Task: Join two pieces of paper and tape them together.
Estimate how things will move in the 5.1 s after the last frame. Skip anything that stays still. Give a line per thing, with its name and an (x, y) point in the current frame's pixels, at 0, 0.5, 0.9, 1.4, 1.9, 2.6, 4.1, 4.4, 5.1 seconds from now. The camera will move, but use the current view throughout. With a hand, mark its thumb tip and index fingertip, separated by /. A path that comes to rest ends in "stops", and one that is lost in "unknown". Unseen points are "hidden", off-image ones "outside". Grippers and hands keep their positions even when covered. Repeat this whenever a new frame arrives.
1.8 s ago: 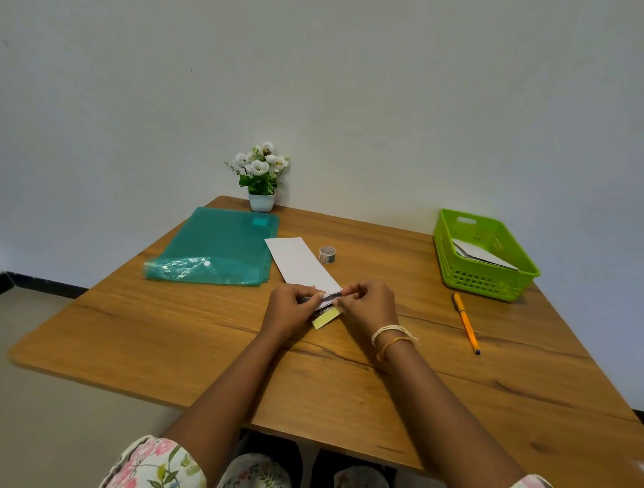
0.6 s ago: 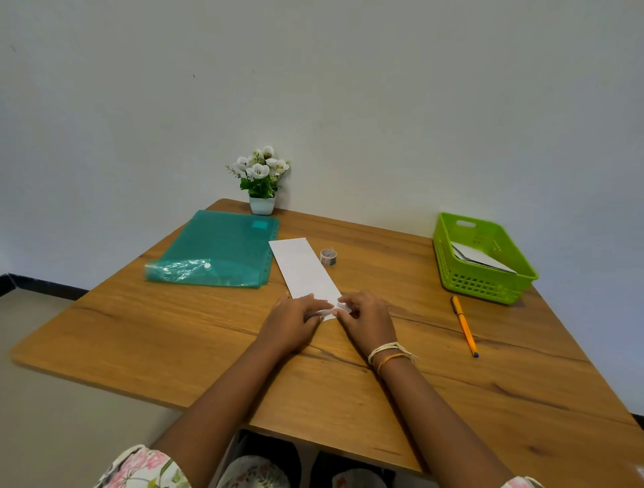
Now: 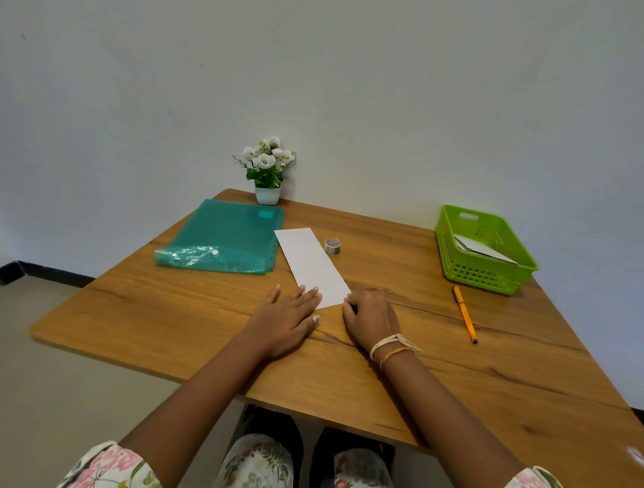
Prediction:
white paper envelope: (311, 265) (313, 262) (318, 245) (350, 266) (361, 281) (355, 276) stops
small tape roll: (333, 246) (333, 246) (333, 246) (333, 246) (333, 246) (345, 237) (329, 260) (350, 248) (352, 250)
small piece of printed tape: hidden hidden hidden hidden hidden hidden (367, 252) (377, 255) (407, 266)
left hand: (317, 315)/(321, 289) (321, 311)/(311, 281) (287, 272)/(294, 251) (290, 263)/(297, 266) (302, 261)/(299, 258) (317, 271)/(315, 270) (320, 269)/(324, 262) (346, 251)/(348, 256) (392, 264)/(396, 257)
right hand: (346, 301)/(346, 304) (327, 290)/(347, 288) (329, 249)/(323, 259) (401, 265)/(424, 257) (419, 298)/(423, 286) (340, 245)/(343, 243) (368, 258)/(368, 255) (380, 261)/(380, 256) (408, 271)/(416, 266)

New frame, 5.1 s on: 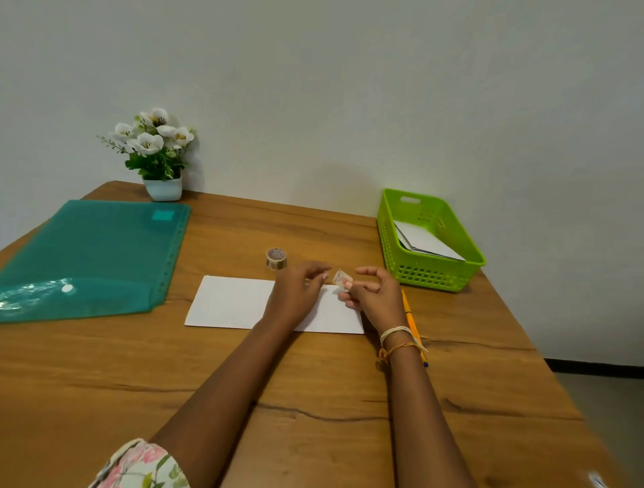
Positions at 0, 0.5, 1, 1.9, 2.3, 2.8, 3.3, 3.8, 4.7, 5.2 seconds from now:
white paper envelope: (270, 304) (270, 304) (270, 304) (270, 304) (270, 304) (270, 304) (270, 304) (270, 304) (309, 345) (350, 293)
small piece of printed tape: (342, 279) (341, 287) (345, 292) (348, 292) (349, 293) (343, 295) (347, 295) (347, 295) (318, 269) (321, 232)
left hand: (325, 274)/(330, 265) (330, 289)/(335, 271) (339, 291)/(337, 279) (345, 299)/(348, 283) (344, 298)/(343, 285) (342, 299)/(340, 284) (337, 301)/(339, 285) (338, 299)/(339, 284) (318, 291)/(295, 283) (340, 259)/(306, 278)
right hand: (345, 282)/(354, 274) (348, 286)/(347, 286) (351, 299)/(352, 300) (354, 290)/(353, 300) (357, 293)/(358, 299) (348, 293)/(348, 283) (349, 302)/(357, 280) (345, 313)/(361, 310) (354, 307)/(361, 291) (373, 300)/(369, 293)

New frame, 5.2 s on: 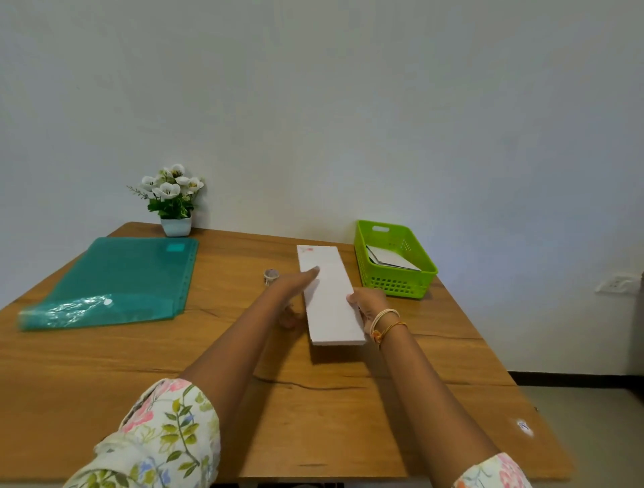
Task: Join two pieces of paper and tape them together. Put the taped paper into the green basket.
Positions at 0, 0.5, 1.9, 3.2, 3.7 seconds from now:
white paper envelope: (329, 293) (360, 253) (391, 255) stops
small tape roll: (271, 277) (271, 277) (271, 277) (320, 266) (321, 266)
small piece of printed tape: (306, 250) (348, 207) hidden hidden hidden
orange pen: (383, 325) (383, 325) (383, 325) (340, 267) (343, 277)
left hand: (321, 269)/(295, 288) (352, 289)/(348, 290) (356, 270)/(360, 276) (318, 273)/(315, 256) (301, 298)/(299, 291)
right hand: (348, 301)/(346, 298) (377, 268)/(376, 263) (401, 278)/(412, 275) (338, 274)/(345, 275) (335, 302)/(349, 298)

